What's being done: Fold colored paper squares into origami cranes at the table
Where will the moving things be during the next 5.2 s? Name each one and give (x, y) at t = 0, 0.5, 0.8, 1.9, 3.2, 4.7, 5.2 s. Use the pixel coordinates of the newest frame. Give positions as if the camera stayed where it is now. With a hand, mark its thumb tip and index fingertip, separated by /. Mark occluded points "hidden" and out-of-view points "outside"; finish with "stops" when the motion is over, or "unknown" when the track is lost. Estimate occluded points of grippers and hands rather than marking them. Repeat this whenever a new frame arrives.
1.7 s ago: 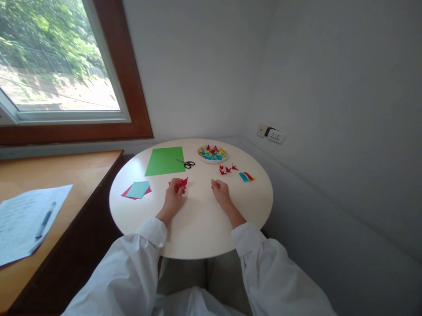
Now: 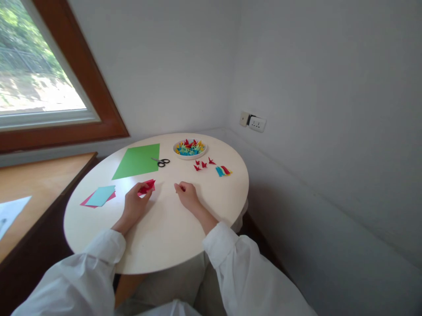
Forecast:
partly folded red origami paper: (147, 186) (154, 182) (156, 173) (155, 174) (158, 175) stops
left hand: (152, 190)/(149, 188) (153, 183)/(153, 186) (155, 176)/(155, 176) (158, 175)/(157, 177) (159, 177)/(159, 178) (158, 176)/(152, 178) (159, 176)/(154, 175)
right hand: (176, 185)/(179, 194) (157, 182)/(158, 174) (159, 176)/(158, 174) (159, 177)/(159, 176) (162, 177)/(162, 178) (159, 176)/(167, 171) (159, 178)/(166, 173)

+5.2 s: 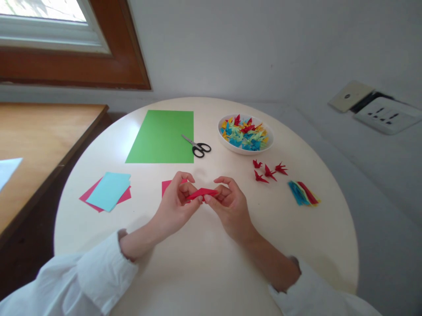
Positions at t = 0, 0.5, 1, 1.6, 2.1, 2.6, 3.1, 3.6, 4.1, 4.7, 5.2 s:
left hand: (208, 195)/(195, 185) (206, 192)/(203, 199) (208, 195)/(203, 203) (207, 192)/(208, 196) (203, 189)/(202, 194) (207, 192)/(208, 189) (210, 194)/(204, 190) (209, 193)/(201, 189) (210, 195)/(202, 192) (209, 196)/(206, 195) (204, 196)/(204, 196)
right hand: (205, 196)/(214, 183) (206, 194)/(212, 181) (209, 193)/(209, 186) (209, 191)/(215, 184) (210, 194)/(212, 187) (208, 201)/(203, 193) (206, 197)/(204, 194) (204, 203)/(204, 198) (205, 202)/(205, 202) (208, 194)/(211, 193) (207, 192)/(210, 194)

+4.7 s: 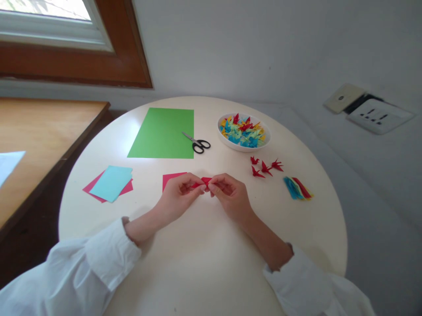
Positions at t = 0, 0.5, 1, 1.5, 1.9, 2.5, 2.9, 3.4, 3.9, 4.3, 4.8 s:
partly folded red origami paper: (205, 183) (205, 183) (204, 183) (206, 183) (205, 184) (204, 192) (207, 194) (207, 191) (206, 183) stops
left hand: (208, 188)/(205, 187) (203, 188)/(203, 188) (204, 187)/(199, 190) (208, 184)/(198, 179) (206, 185)/(203, 197) (212, 192)/(201, 203) (213, 192)/(206, 205) (211, 192)/(208, 204) (205, 183)/(205, 182) stops
right hand: (207, 185)/(210, 185) (207, 184)/(209, 186) (206, 187)/(208, 187) (206, 188)/(216, 182) (205, 187)/(213, 183) (206, 186)/(207, 177) (209, 186)/(211, 179) (209, 185)/(208, 181) (209, 187)/(211, 184) (209, 188)/(208, 186) (208, 188)/(207, 187)

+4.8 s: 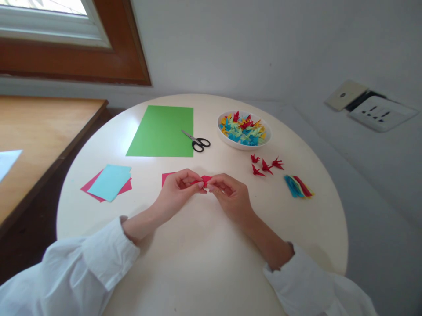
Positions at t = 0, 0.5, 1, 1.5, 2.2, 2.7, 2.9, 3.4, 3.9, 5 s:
partly folded red origami paper: (205, 181) (205, 181) (204, 181) (204, 181) (205, 182) (203, 178) (203, 177) (204, 182) (203, 183) (202, 189)
right hand: (208, 186)/(207, 186) (207, 184)/(207, 183) (205, 185)/(207, 184) (205, 185)/(206, 184) (205, 187)/(208, 176) (209, 180)/(216, 173) (207, 180)/(218, 178) (209, 181)/(214, 177) (205, 186)/(211, 183) (208, 190)/(200, 185)

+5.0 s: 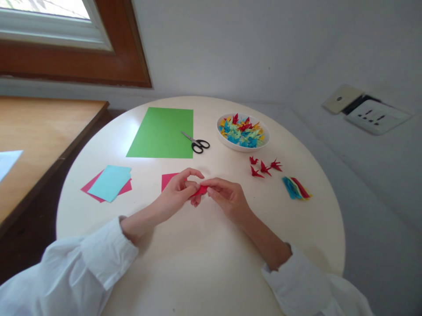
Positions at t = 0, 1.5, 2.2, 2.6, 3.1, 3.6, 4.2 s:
partly folded red origami paper: (201, 190) (205, 182) (204, 184) (205, 186) (208, 184) (207, 185) (210, 193)
left hand: (203, 184)/(203, 178) (206, 186)/(203, 189) (202, 189)/(200, 191) (204, 183)/(194, 185) (210, 188)/(201, 181) (210, 190)/(205, 191) (216, 200)/(212, 198)
right hand: (206, 191)/(199, 186) (206, 185)/(206, 184) (206, 186)/(205, 186) (207, 187)/(206, 188) (207, 187)/(218, 181) (205, 187)/(216, 176) (207, 185)/(217, 199)

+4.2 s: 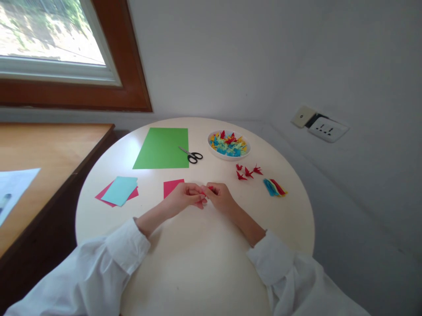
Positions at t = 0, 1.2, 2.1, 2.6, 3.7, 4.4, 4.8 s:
partly folded red origami paper: (204, 193) (202, 192) (202, 183) (201, 183) stops
left hand: (208, 198)/(206, 197) (204, 197)/(203, 195) (203, 185)/(201, 186) (202, 185)/(201, 187) (203, 187)/(199, 186) stops
right hand: (201, 187)/(210, 198) (201, 183)/(211, 196) (204, 185)/(204, 185) (203, 185)/(203, 181) (202, 187)/(203, 186) stops

